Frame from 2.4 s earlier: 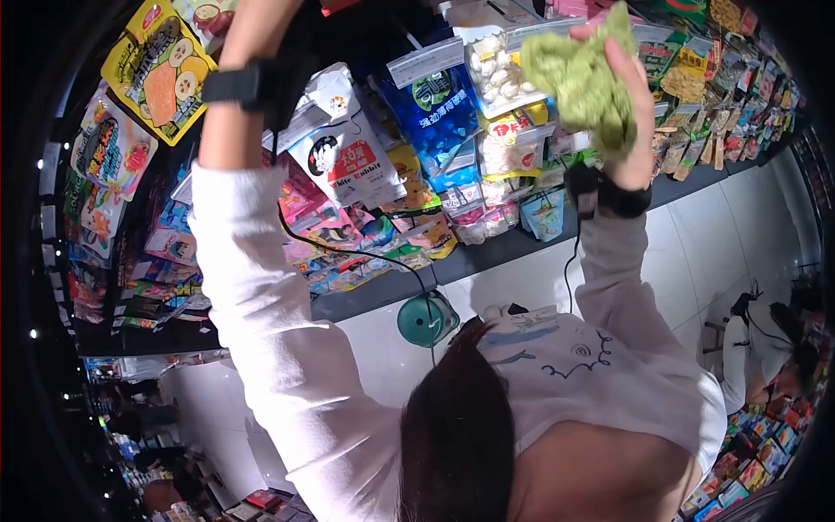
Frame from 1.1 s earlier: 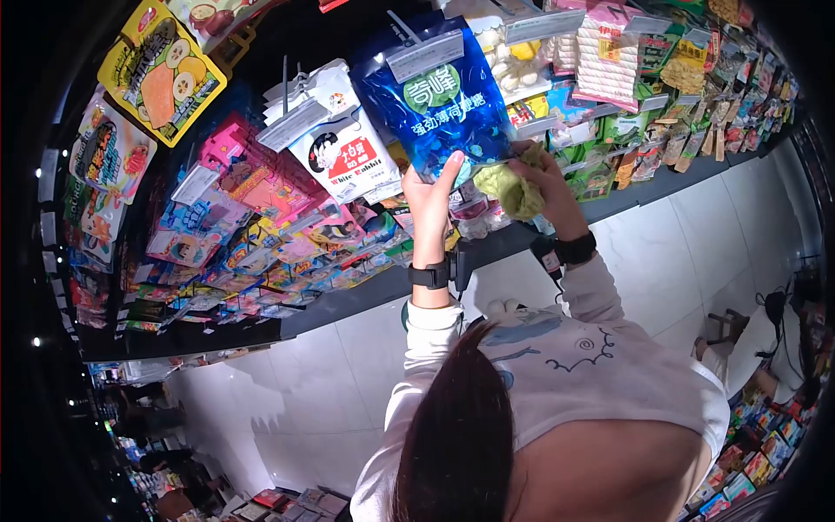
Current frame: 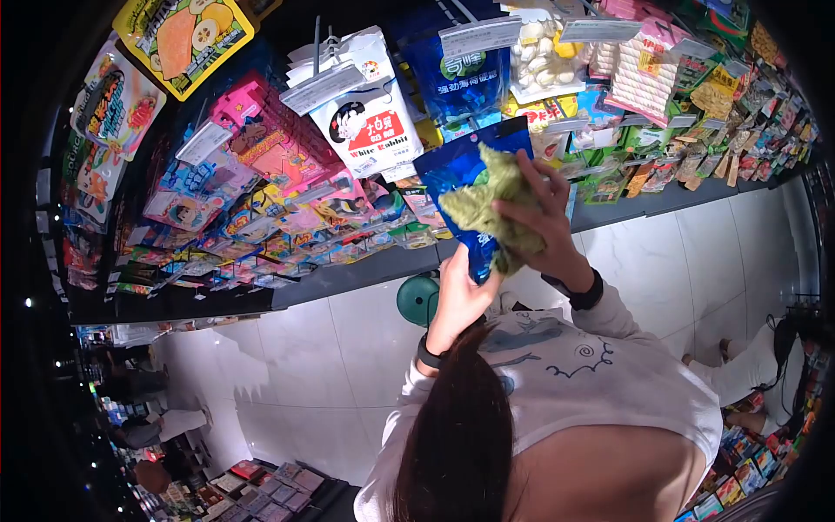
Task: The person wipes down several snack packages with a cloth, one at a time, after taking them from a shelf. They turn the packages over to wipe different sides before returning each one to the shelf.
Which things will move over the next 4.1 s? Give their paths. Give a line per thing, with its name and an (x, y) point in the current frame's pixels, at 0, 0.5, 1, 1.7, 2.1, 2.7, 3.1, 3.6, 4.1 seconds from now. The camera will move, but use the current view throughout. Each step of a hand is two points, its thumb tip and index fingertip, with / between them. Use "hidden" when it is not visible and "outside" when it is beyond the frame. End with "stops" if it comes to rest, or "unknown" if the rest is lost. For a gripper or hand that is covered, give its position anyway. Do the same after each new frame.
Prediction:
green cloth: (496, 209) (509, 205) (491, 240) (509, 212) (509, 214) (506, 218) (537, 233) (466, 240) (474, 212)
blue mint candy bag: (472, 193) (473, 211) (486, 214) (484, 213) (469, 207) (426, 211) (504, 211) (479, 181) (506, 159)
left hand: (500, 264)/(489, 237) (490, 273)/(486, 244) (484, 279)/(478, 247) (490, 271)/(476, 238) (481, 265)/(465, 236) (427, 245)/(417, 226) (494, 249)/(473, 209) (471, 232)/(486, 214) (495, 213)/(508, 199)
right hand: (503, 235)/(496, 203) (518, 234)/(511, 199) (505, 264)/(495, 239) (512, 239)/(514, 210) (514, 239)/(511, 211) (501, 239)/(506, 215) (523, 224)/(518, 204) (492, 264)/(485, 235) (513, 237)/(498, 218)

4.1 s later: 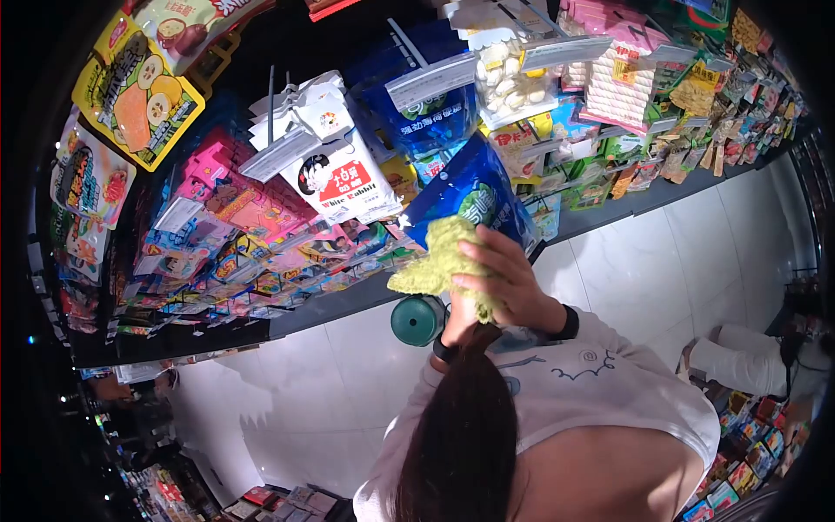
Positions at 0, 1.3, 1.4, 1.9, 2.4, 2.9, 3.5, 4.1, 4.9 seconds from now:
green cloth: (444, 264) (444, 304) (447, 306) (485, 232) (502, 261) (484, 225) (476, 207) (475, 211) (497, 263)
blue mint candy bag: (472, 206) (419, 197) (410, 202) (427, 223) (483, 181) (459, 133) (457, 116) (445, 111) (439, 114)
left hand: (468, 258)/(481, 240) (394, 239)/(437, 221) (389, 243)/(420, 221) (416, 244)/(440, 221) (475, 195)/(453, 162) (469, 131)/(433, 89) (461, 106)/(427, 72) (454, 116)/(428, 80) (470, 243)/(465, 222)
right hand: (485, 284)/(466, 270) (479, 311)/(469, 305) (483, 306)/(474, 301) (492, 261)/(498, 236) (502, 239)/(500, 218) (476, 222)/(476, 183) (474, 207)/(469, 167) (482, 215)/(478, 179) (508, 272)/(499, 252)

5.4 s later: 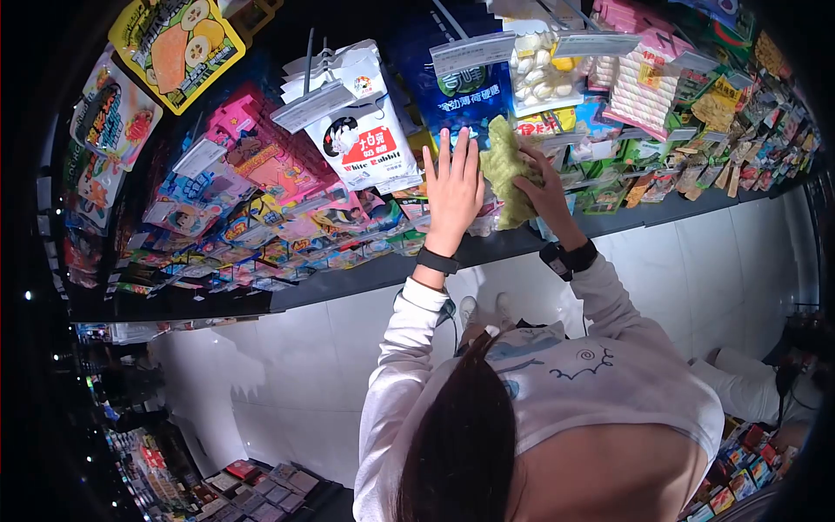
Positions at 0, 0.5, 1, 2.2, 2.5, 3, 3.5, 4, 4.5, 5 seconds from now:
green cloth: (506, 172) (473, 185) (420, 190) (416, 208) (342, 262) (339, 248) (324, 249) (364, 244) (429, 237) (392, 277)
White Rabbit candy bag: (359, 130) (359, 130) (357, 140) (345, 220) (330, 228) (357, 222) (340, 221) (326, 240) (302, 226) (340, 213)
left hand: (480, 177)/(475, 143) (404, 193)/(394, 172) (361, 182)/(335, 168) (370, 272)/(362, 250) (364, 278)/(357, 254) (367, 262)/(366, 245) (345, 254)/(354, 249) (320, 258)/(331, 246) (289, 250)/(305, 231) (329, 245)/(316, 220)
right hand: (516, 184)/(520, 151) (483, 195)/(486, 175) (408, 183)/(418, 157) (417, 216)/(425, 194) (361, 272)/(342, 265) (361, 248)/(341, 236) (353, 256)/(330, 245) (376, 254)/(361, 241) (429, 241)/(433, 223) (385, 248)/(393, 222)

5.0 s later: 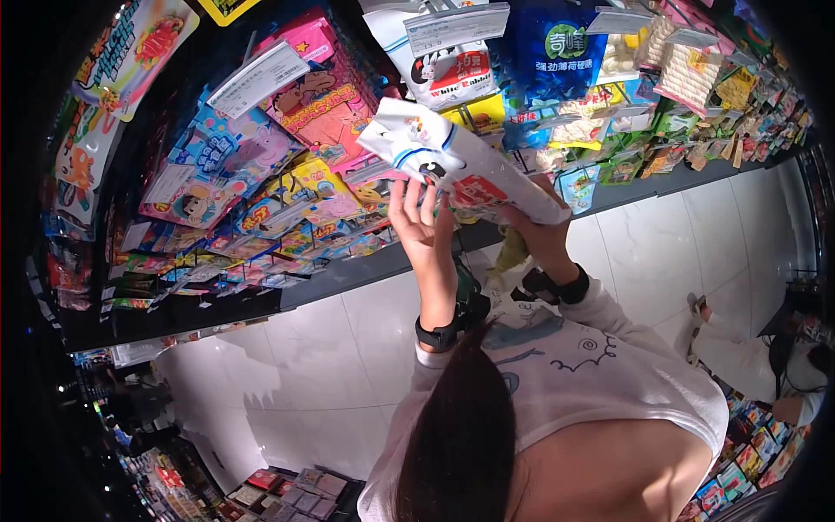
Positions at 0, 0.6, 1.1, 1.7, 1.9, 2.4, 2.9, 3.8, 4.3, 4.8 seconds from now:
green cloth: (514, 245) (525, 237) (473, 237) (473, 240) (496, 201) (506, 243) (549, 186) (605, 215) (508, 232) (530, 231)
White Rabbit candy bag: (459, 167) (413, 195) (447, 188) (426, 203) (446, 212) (428, 226) (482, 209) (487, 188) (481, 179) (467, 185)
left hand: (444, 208)/(412, 180) (406, 217)/(405, 193) (444, 215)/(451, 196) (423, 229)/(428, 211) (425, 237)/(429, 215) (406, 234)/(421, 215) (469, 230)/(476, 199) (501, 206)/(487, 188) (500, 228)/(497, 204) (482, 209)/(469, 188)
right hand: (503, 212)/(512, 181) (527, 245)/(522, 224) (495, 253)/(469, 246) (493, 264)/(467, 248) (508, 218)/(479, 200) (520, 259)/(496, 241) (533, 226)/(536, 201) (632, 177)/(626, 182) (527, 249)/(509, 222) (540, 239)/(529, 208)

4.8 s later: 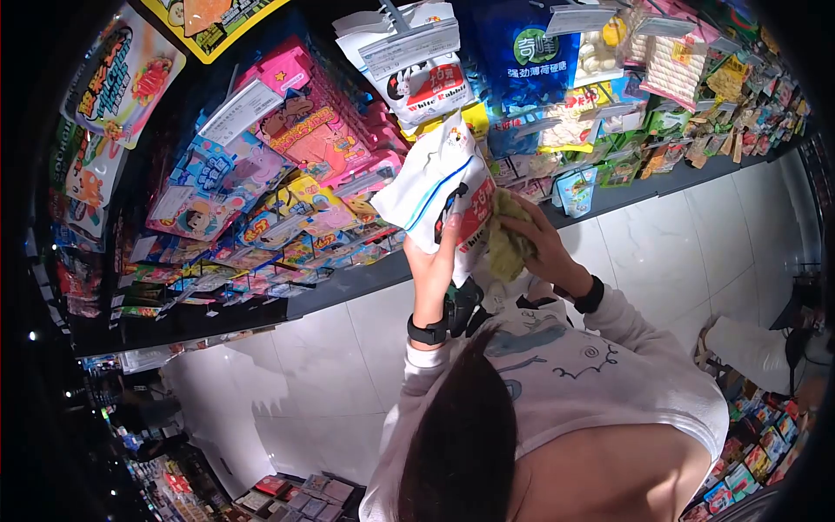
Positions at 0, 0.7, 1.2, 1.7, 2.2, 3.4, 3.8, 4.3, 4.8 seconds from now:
green cloth: (508, 238) (525, 177) (508, 139) (497, 119) (497, 116) (589, 157) (651, 135) (644, 78) (645, 74)
White Rabbit candy bag: (441, 196) (458, 154) (438, 111) (424, 87) (425, 84) (428, 82) (440, 85) stops
left hand: (456, 217)/(443, 198) (452, 169)/(440, 153) (408, 111)/(398, 101) (439, 91)/(402, 59) (460, 83)/(411, 44) (488, 134)/(454, 97) (500, 139)/(466, 118) (617, 88)/(582, 66) (608, 80)/(585, 74)
right hand: (519, 244)/(504, 215) (499, 196)/(499, 168) (484, 152)/(485, 136) (471, 130)/(473, 117) (471, 126)/(474, 110) (576, 161)/(577, 149) (645, 137)/(643, 127) (641, 83)/(639, 68) (643, 77)/(635, 66)

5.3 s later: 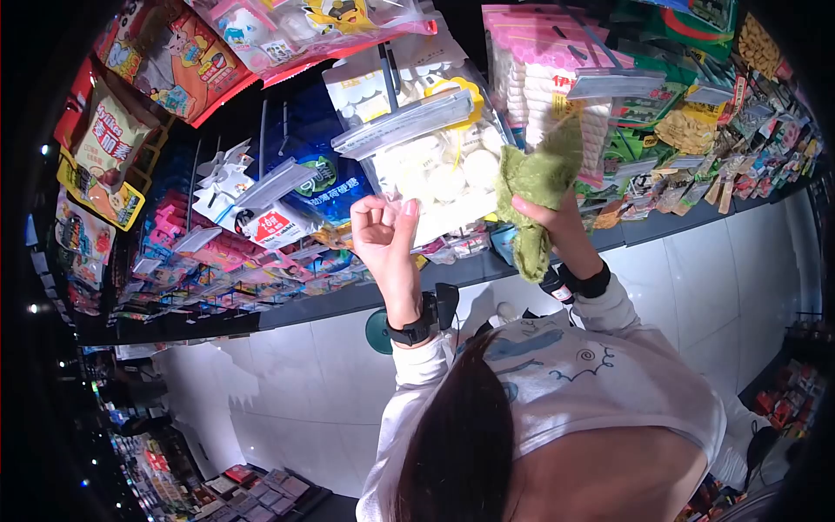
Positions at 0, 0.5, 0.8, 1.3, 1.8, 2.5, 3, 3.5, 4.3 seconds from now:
green cloth: (538, 189) (561, 267) (563, 275) (613, 219) (477, 286) (540, 248) (546, 231) (550, 230) (516, 237)
white and yellow marshmallow bag: (433, 163) (449, 205) (460, 208) (471, 213) (444, 227) (448, 228) (450, 221) (447, 229) (467, 238)
left hand: (408, 206)/(383, 200) (457, 272)/(438, 237) (451, 260)/(437, 234) (469, 262)/(458, 243) (448, 276)/(439, 261) (437, 269)/(429, 254) (465, 282)/(434, 248) (469, 296)/(458, 273) (470, 308)/(452, 296)
right hand: (511, 202)/(515, 173) (539, 286)/(547, 243) (541, 294)/(550, 255) (586, 222)/(604, 202) (502, 272)/(476, 266) (530, 251)/(530, 222) (516, 263)/(524, 212) (527, 248)/(537, 212) (535, 240)/(508, 210)

